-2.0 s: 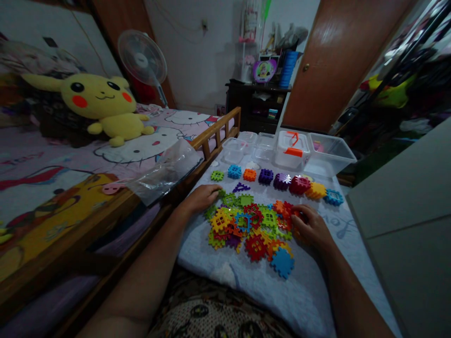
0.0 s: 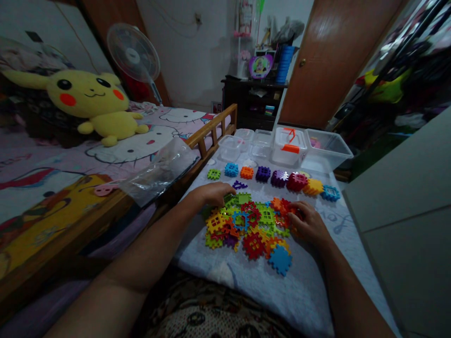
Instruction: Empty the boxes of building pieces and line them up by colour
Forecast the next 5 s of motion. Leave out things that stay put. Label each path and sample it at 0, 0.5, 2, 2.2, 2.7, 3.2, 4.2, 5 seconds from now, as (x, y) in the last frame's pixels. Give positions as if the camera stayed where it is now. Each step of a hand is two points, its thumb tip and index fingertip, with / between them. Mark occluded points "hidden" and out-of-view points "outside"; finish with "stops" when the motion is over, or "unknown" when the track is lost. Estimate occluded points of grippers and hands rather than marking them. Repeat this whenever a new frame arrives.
lime green square building piece: hidden hidden (212, 192) (213, 190) (213, 192) (214, 180) (215, 171) (213, 171)
lime green square building piece: (230, 199) (230, 197) (209, 181) hidden hidden hidden hidden hidden
left hand: (221, 205)/(235, 197) (228, 207)/(237, 195) (205, 189)/(215, 179) (206, 196)/(215, 186) (209, 201)/(217, 190) (209, 189)/(216, 179) (209, 180)/(217, 171) (239, 197)/(237, 194)

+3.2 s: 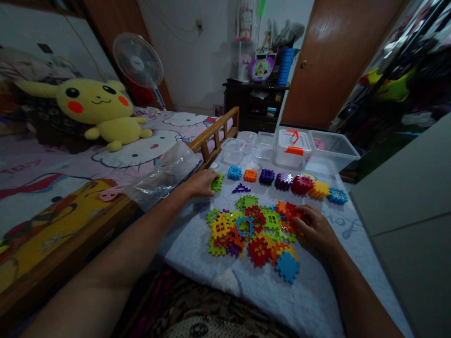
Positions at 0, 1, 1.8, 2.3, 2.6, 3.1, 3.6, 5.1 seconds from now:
lime green square building piece: (218, 183) (218, 174) stops
left hand: (212, 192)/(219, 182) (213, 184)/(221, 174) (244, 201)/(240, 197) (245, 207)/(244, 198) (246, 204)/(248, 196) (213, 184)/(213, 173) (212, 183)/(213, 172) (212, 187)/(211, 174)

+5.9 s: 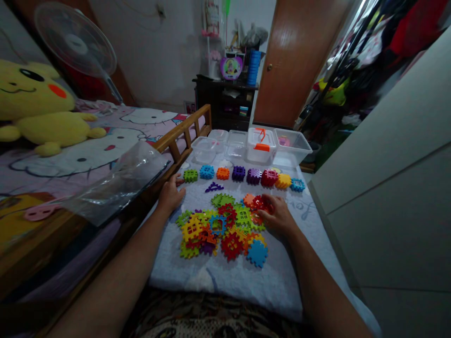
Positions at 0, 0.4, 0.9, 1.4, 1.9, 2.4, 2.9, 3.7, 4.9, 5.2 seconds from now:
right hand: (260, 210)/(261, 197) (263, 209)/(259, 203) (265, 206)/(261, 205) (264, 207)/(261, 206) (265, 207)/(262, 206) (264, 207)/(262, 206) (264, 208)/(261, 206) (265, 208)/(261, 205) (263, 203)/(260, 198) (227, 181)/(225, 173)

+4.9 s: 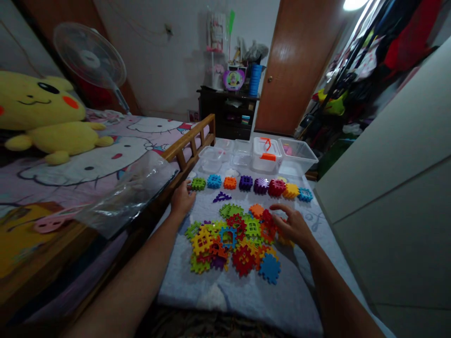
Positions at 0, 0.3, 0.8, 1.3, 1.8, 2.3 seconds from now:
stack of light blue building pieces: (214, 181) (214, 181) (212, 181) (212, 182) (224, 176) (308, 183)
right hand: (273, 215)/(269, 209) (236, 191)/(234, 184) (211, 187)/(217, 177) (215, 189)/(215, 179) (226, 186)/(226, 173) (308, 191)/(306, 182)

